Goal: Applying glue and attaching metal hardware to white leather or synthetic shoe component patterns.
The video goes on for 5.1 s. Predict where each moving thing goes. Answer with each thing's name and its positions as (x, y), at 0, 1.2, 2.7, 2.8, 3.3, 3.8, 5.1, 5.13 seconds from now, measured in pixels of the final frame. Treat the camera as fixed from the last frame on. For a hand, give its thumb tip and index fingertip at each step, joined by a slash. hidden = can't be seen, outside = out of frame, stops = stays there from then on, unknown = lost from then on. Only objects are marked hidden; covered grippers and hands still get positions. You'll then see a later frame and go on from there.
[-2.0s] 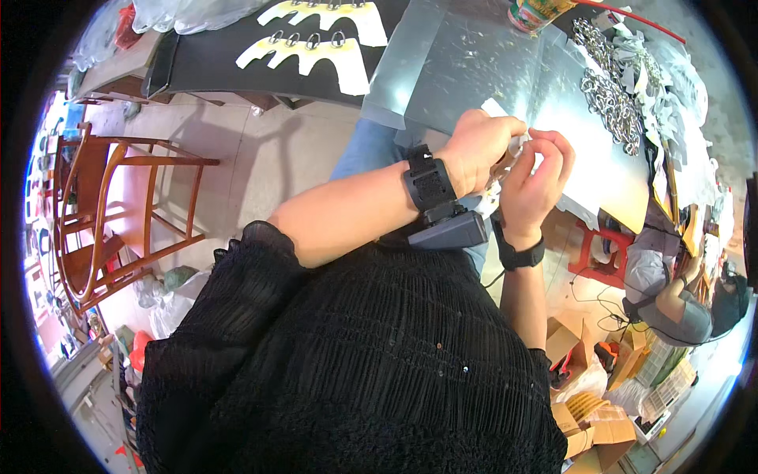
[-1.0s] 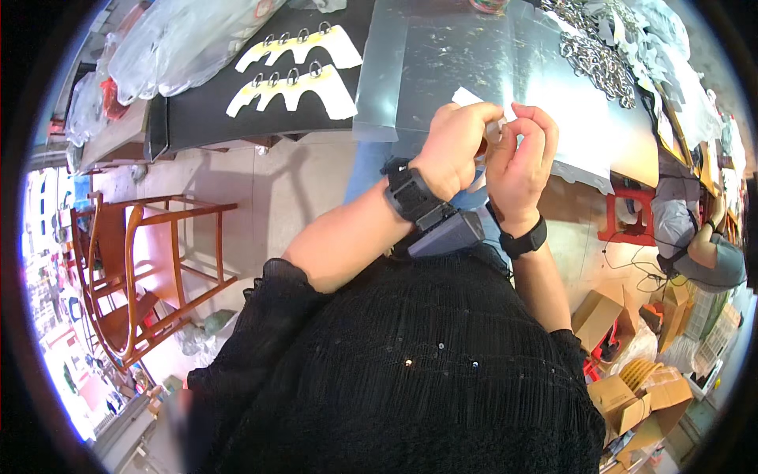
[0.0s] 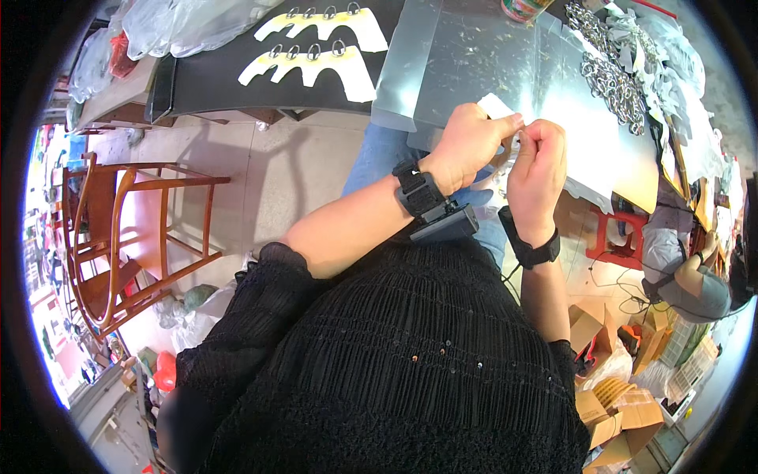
white scalloped shoe piece with metal rings: (506, 154) (497, 166) (505, 165) (504, 169) (508, 164) (513, 168) (497, 165) (497, 166)
left hand: (519, 122)/(517, 134) (514, 127)/(513, 134) (516, 138)/(519, 141) (517, 140)/(518, 142) (513, 138)/(511, 139) (504, 160)/(511, 140) (496, 143)/(494, 147) (496, 144)/(494, 147)
right hand: (526, 134)/(531, 133) (521, 139)/(534, 143) (528, 147)/(528, 131) (525, 148)/(528, 131) (520, 148)/(531, 125) (519, 150)/(532, 125) (512, 161)/(520, 153) (510, 162)/(518, 154)

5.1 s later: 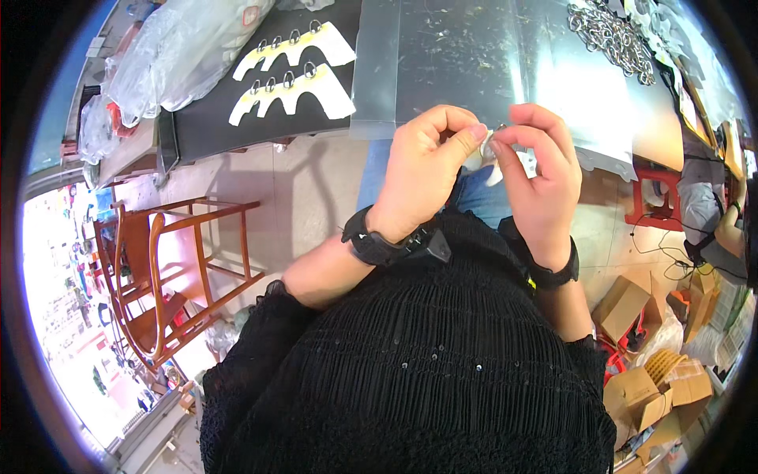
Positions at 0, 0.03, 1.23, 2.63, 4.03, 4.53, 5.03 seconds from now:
white scalloped shoe piece with metal rings: (486, 154) (486, 155) (482, 168) (480, 175) (480, 171) (476, 152) (472, 149)
left hand: (480, 131)/(480, 134) (480, 132)/(479, 135) (479, 138)/(485, 146) (478, 148)/(482, 158) (473, 147)/(475, 150) (478, 138)/(481, 132) (472, 118)/(482, 119)
right hand: (502, 146)/(507, 136) (500, 147)/(506, 138) (497, 150)/(501, 151) (494, 157)/(498, 123) (492, 148)/(489, 118) (495, 132)/(485, 110) (488, 138)/(482, 109)

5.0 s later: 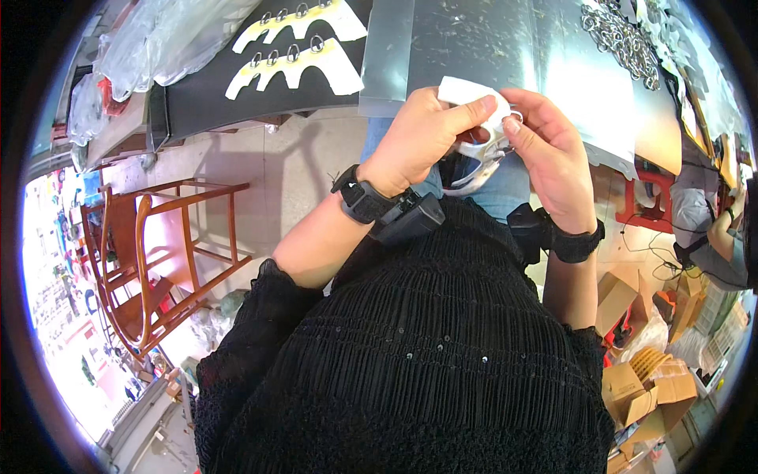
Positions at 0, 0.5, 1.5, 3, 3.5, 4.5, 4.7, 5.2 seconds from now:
white scalloped shoe piece with metal rings: (486, 135) (513, 123) (512, 67) (513, 62) (512, 51) (522, 76) stops
left hand: (489, 104)/(496, 106) (505, 112)/(501, 106) (528, 153)/(536, 128) (516, 146)/(522, 116) (514, 146)/(522, 117) outside outside outside
right hand: (503, 125)/(497, 96) (545, 108)/(539, 78) (541, 110)/(538, 102) (536, 102)/(536, 98) (536, 98)/(538, 95) outside outside unknown

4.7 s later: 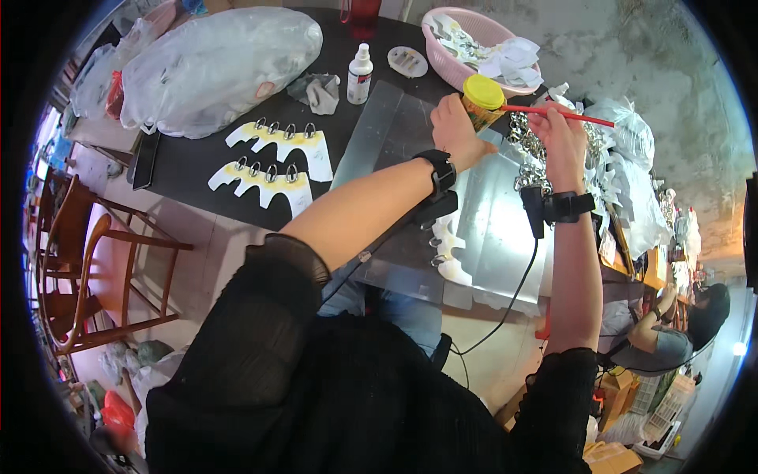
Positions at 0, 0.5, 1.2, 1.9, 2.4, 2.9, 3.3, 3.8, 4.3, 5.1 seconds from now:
white scalloped shoe piece with metal rings: (447, 238) (447, 238) (447, 238) (447, 238) (445, 218) stops
red-handled glue brush: (557, 113) (571, 111) (609, 145) (620, 183) (541, 249) (521, 260) (517, 254) (522, 254) (526, 259) (537, 264)
left hand: (489, 147)/(459, 102) (484, 141)/(465, 104) (479, 142)/(461, 103) (468, 183)/(468, 157) (441, 275)/(447, 257) (432, 276)/(437, 265) stops
right hand: (551, 109)/(547, 104) (563, 106)/(559, 108) (630, 152)/(623, 149) (637, 229)/(631, 221) (582, 273)/(571, 267) (565, 263)/(555, 260) (558, 253)/(548, 250) (560, 251)/(551, 248) (567, 258)/(557, 254) (577, 265)/(569, 260)

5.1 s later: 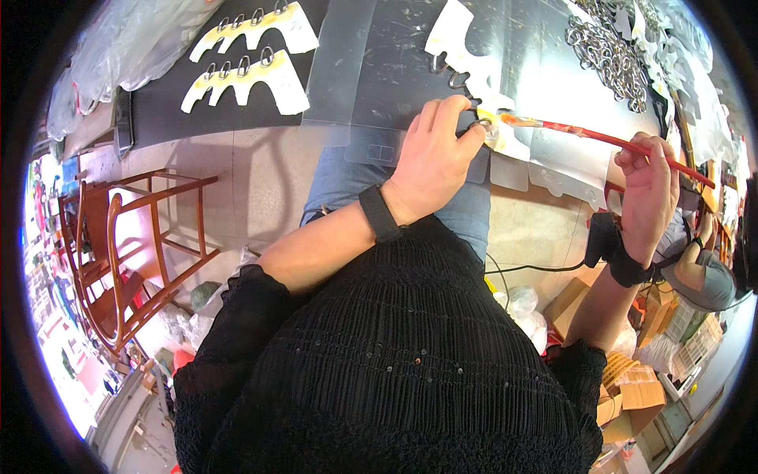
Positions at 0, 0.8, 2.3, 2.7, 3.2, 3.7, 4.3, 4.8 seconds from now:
red-handled glue brush: (606, 139) (600, 131) (597, 143) (610, 158) (651, 158) (664, 12) hidden hidden
right hand: (658, 150)/(648, 140) (650, 143)/(639, 134) (644, 161)/(635, 143) (661, 180)/(652, 164) (681, 192)/(677, 184) unknown

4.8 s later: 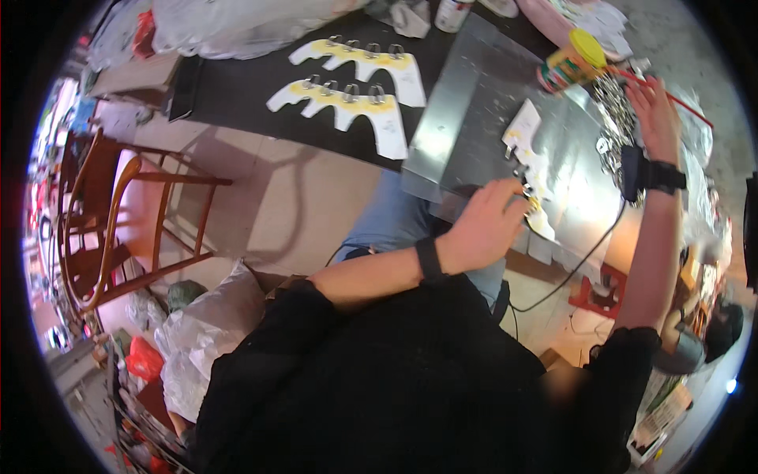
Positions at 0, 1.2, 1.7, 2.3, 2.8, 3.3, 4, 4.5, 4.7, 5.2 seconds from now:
white scalloped shoe piece with metal rings: (533, 168) (577, 203) (610, 228) stops
red-handled glue brush: (663, 92) (660, 110) (660, 110) (660, 110) (660, 110) (660, 110) (660, 110) (660, 110) (660, 110) hidden
white scalloped shoe piece with metal rings: (345, 107) (345, 107) (345, 107) (345, 107) (345, 107) (345, 107) (340, 109) (332, 100) (343, 89) (506, 185)
left hand: (516, 227)/(524, 206) (496, 239)/(499, 228) (328, 118)/(312, 97) (304, 113)/(284, 91) (306, 112)/(281, 89) (298, 120)/(275, 101) (278, 106)/(278, 97) (263, 102)/(262, 86) (245, 111)/(252, 82) (420, 167)/(426, 160)
right hand: (653, 78)/(641, 79) (598, 208)/(601, 205) (636, 214)/(638, 206) (427, 88)/(438, 68) (425, 86)/(441, 70) (427, 80)/(439, 67) (398, 132)/(414, 111) (391, 128)/(403, 111) (403, 117)/(413, 108) (544, 190)/(542, 172)

